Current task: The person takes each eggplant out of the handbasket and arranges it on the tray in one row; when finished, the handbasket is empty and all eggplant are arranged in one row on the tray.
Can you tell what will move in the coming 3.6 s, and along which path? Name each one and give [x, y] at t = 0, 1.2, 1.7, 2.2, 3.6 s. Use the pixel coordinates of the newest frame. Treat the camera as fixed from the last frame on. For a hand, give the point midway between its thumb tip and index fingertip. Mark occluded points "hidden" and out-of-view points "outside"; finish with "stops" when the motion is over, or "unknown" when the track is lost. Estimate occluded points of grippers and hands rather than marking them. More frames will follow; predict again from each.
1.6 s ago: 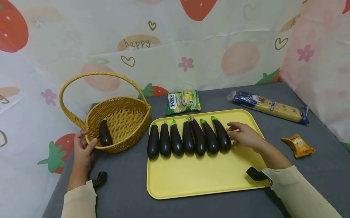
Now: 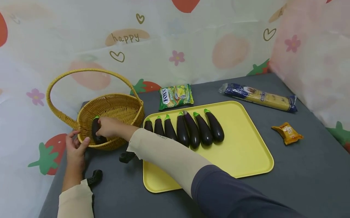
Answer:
dark purple eggplant with green stem: [97, 131] [92, 126] [107, 113] [135, 111] [229, 122]
right hand: [100, 128] [99, 132] [113, 117] [141, 115] [224, 124]

